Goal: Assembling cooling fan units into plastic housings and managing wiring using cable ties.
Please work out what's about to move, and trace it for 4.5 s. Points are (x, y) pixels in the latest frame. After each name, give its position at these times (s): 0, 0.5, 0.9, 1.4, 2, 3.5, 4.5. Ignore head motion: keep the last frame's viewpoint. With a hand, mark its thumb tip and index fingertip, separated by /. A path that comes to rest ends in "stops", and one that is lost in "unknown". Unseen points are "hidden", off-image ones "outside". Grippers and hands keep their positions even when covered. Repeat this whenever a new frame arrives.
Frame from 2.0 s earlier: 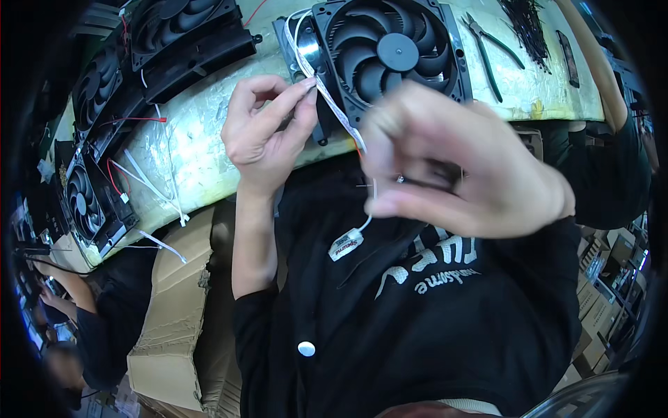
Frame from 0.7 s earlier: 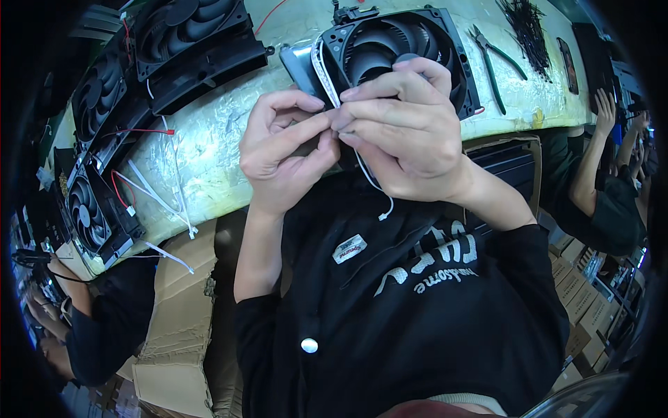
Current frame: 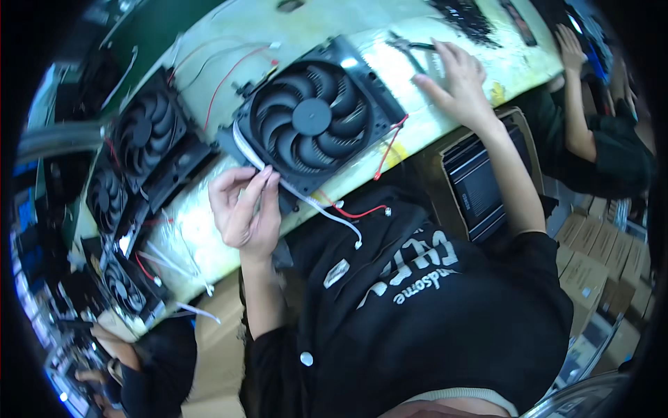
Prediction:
black cooling fan unit with heatsink: (311, 120) (309, 126) (314, 118) (331, 108) (293, 132) (514, 175) (439, 134)
green-handled cutting pliers: (415, 54) (333, 150) (294, 171) (418, 58) (380, 63) hidden hidden
black plastic housing: hidden hidden hidden hidden hidden (369, 94) (317, 69)
black cable tie: (267, 170) (260, 184) (256, 189) hidden hidden hidden hidden
left hand: (274, 175)/(264, 166) (263, 188)/(250, 187) (265, 180)/(255, 179) (200, 276)/(208, 269) (247, 192)/(240, 187) (364, 151)/(300, 132) (307, 140)/(286, 111)
right hand: (420, 79)/(435, 40) (405, 130)/(318, 116) (345, 157)/(288, 142) (430, 81)/(409, 43) (320, 180)/(275, 170) (559, 220)/(556, 209) (488, 159)/(446, 122)

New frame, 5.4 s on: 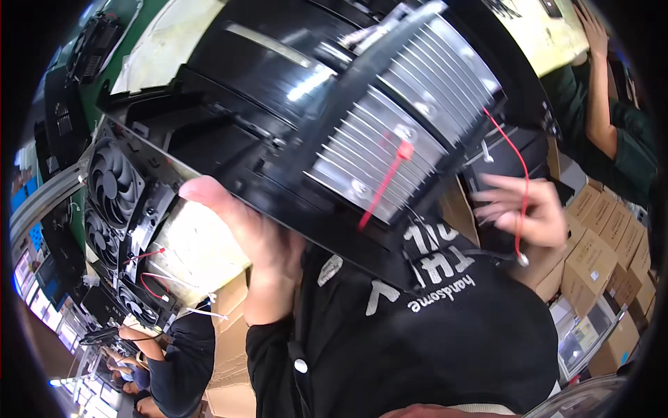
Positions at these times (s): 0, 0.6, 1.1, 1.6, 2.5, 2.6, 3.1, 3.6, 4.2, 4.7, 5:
black cooling fan unit with heatsink: (397, 125) (378, 100) (373, 93) (365, 64) (383, 28) (386, 32) (369, 37) (358, 52) (440, 93) (392, 69) (376, 36)
black plastic housing: (271, 94) (255, 70) (236, 72) (270, 58) (276, 31) (277, 36) (274, 49) (253, 54) (281, 77) (267, 45) (277, 10)
left hand: (179, 195)/(273, 131) (284, 162)/(200, 122) (312, 203)/(323, 150) (394, 209)/(404, 207) (482, 233)/(495, 211) (475, 235)/(488, 213) (245, 111)/(145, 117) (198, 128)/(231, 106) (312, 188)/(253, 107) (283, 165)/(235, 112) (316, 139)/(279, 103)
right hand: (512, 210)/(498, 171) (469, 172)/(433, 128) (454, 121)/(411, 109) (456, 84)/(392, 83) (466, 45)/(384, 75) (470, 46)/(393, 84) (460, 67)/(396, 92) (446, 73)/(404, 72) (477, 105)/(451, 79) (578, 262)/(555, 146) outside

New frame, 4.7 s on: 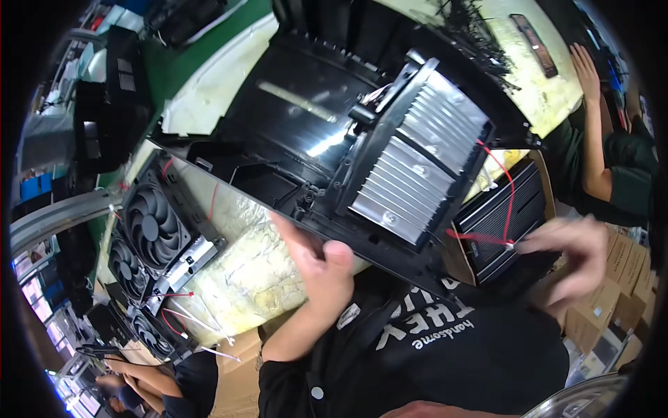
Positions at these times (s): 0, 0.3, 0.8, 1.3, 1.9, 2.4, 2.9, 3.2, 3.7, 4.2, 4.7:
black cooling fan unit with heatsink: (412, 162) (403, 136) outside outside outside hidden hidden hidden hidden hidden hidden
black plastic housing: (308, 125) (320, 97) outside outside outside hidden hidden hidden hidden hidden hidden
black cooling fan unit with heatsink: (188, 17) (188, 17) (188, 17) (188, 17) outside hidden (424, 164) (326, 171) (327, 188) (355, 183) (351, 179)
left hand: (336, 253)/(282, 189) (353, 227)/(319, 186) unknown
right hand: (554, 313)/(536, 227) (479, 72)/(456, 75) unknown

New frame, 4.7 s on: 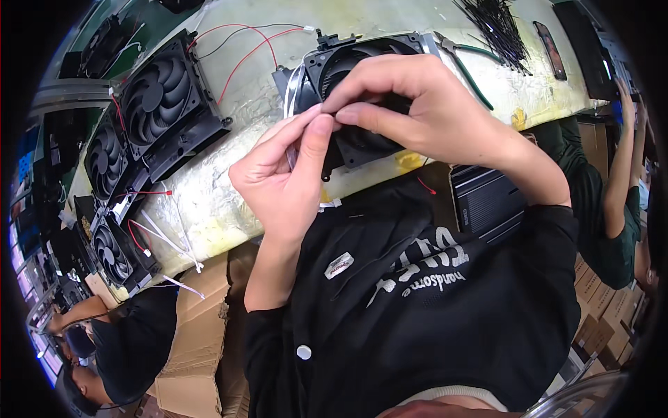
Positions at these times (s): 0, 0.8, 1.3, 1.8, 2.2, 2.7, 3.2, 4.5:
black cooling fan unit with heatsink: (365, 99) (365, 111) (358, 110) (363, 115) (361, 114) (360, 118) (359, 109) (359, 119)
black cable tie: (330, 113) hidden hidden hidden hidden hidden hidden (314, 139)
left hand: (325, 124)/(315, 100) (288, 140)/(288, 121) (290, 148)/(295, 123) (301, 153)/(299, 127) (327, 158)/(311, 133) (314, 161)/(302, 140) (298, 154)/(308, 135) (313, 182)/(327, 151)
right hand: (350, 120)/(329, 108) (321, 46)/(313, 37) (301, 63)/(296, 56) (303, 104)/(308, 99) (300, 98)/(269, 81) (344, 117)/(344, 109) (311, 111)/(314, 105) (319, 120)/(317, 117)

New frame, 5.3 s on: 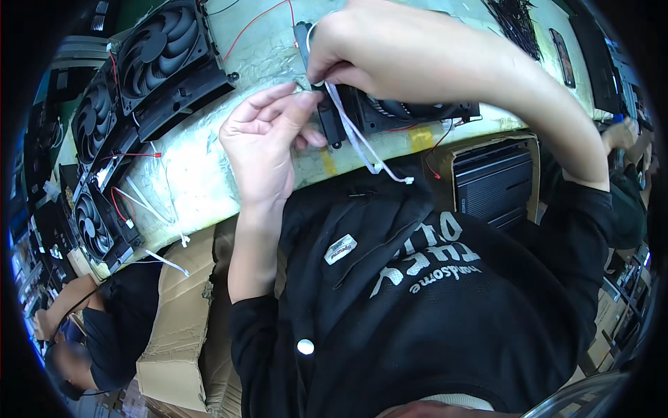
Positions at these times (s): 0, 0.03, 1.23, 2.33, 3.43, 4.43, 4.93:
green-handled cutting pliers: (483, 45) (483, 45) (483, 45) (483, 45) (491, 63) (369, 89) (487, 62)
black cooling fan unit with heatsink: (391, 75) (391, 75) (395, 79) (392, 69) (385, 72) (384, 57) (404, 49)
black cable tie: (316, 88) (318, 86) (330, 79) (332, 97) (324, 98) (305, 83) hidden
left hand: (302, 97)/(301, 86) (308, 96)/(306, 85) (334, 86)/(321, 70) (331, 110)/(335, 91) (321, 105)/(313, 96) (307, 78)/(307, 80) (260, 191)/(260, 189)
right hand: (350, 70)/(351, 71) (349, 71)/(349, 73) (342, 66)/(332, 58) (354, 105)/(348, 97) (487, 70)/(478, 31) (423, 102)/(382, 68) (492, 48)/(502, 23)

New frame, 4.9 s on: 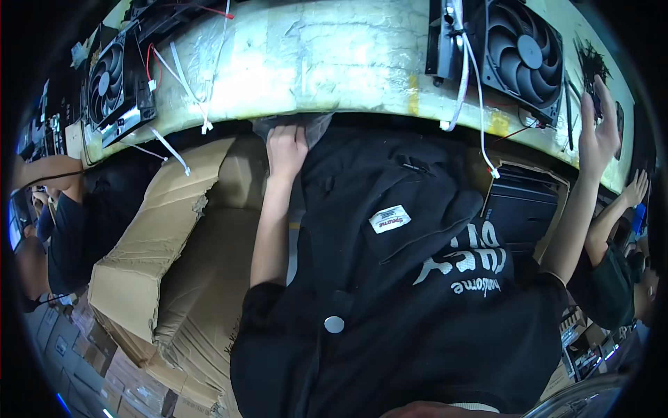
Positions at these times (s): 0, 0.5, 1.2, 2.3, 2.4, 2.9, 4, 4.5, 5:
black cooling fan unit with heatsink: (506, 54) (477, 54) (568, 179) (531, 152) (539, 149) (529, 169) (511, 129) (495, 84) (478, 39)
black plastic housing: hidden hidden hidden (532, 13) (530, 17) (507, 16) (512, 27) (549, 34) (588, 53)
left hand: (300, 128)/(300, 126) (284, 174)/(287, 169) unknown
right hand: (582, 93)/(595, 78) (521, 98)/(527, 51) (588, 240)/(596, 212) (598, 212)/(587, 160) (593, 204)/(579, 143) (568, 206)/(560, 149) (553, 208)/(550, 161) (600, 123)/(580, 103) (607, 110)/(577, 80)

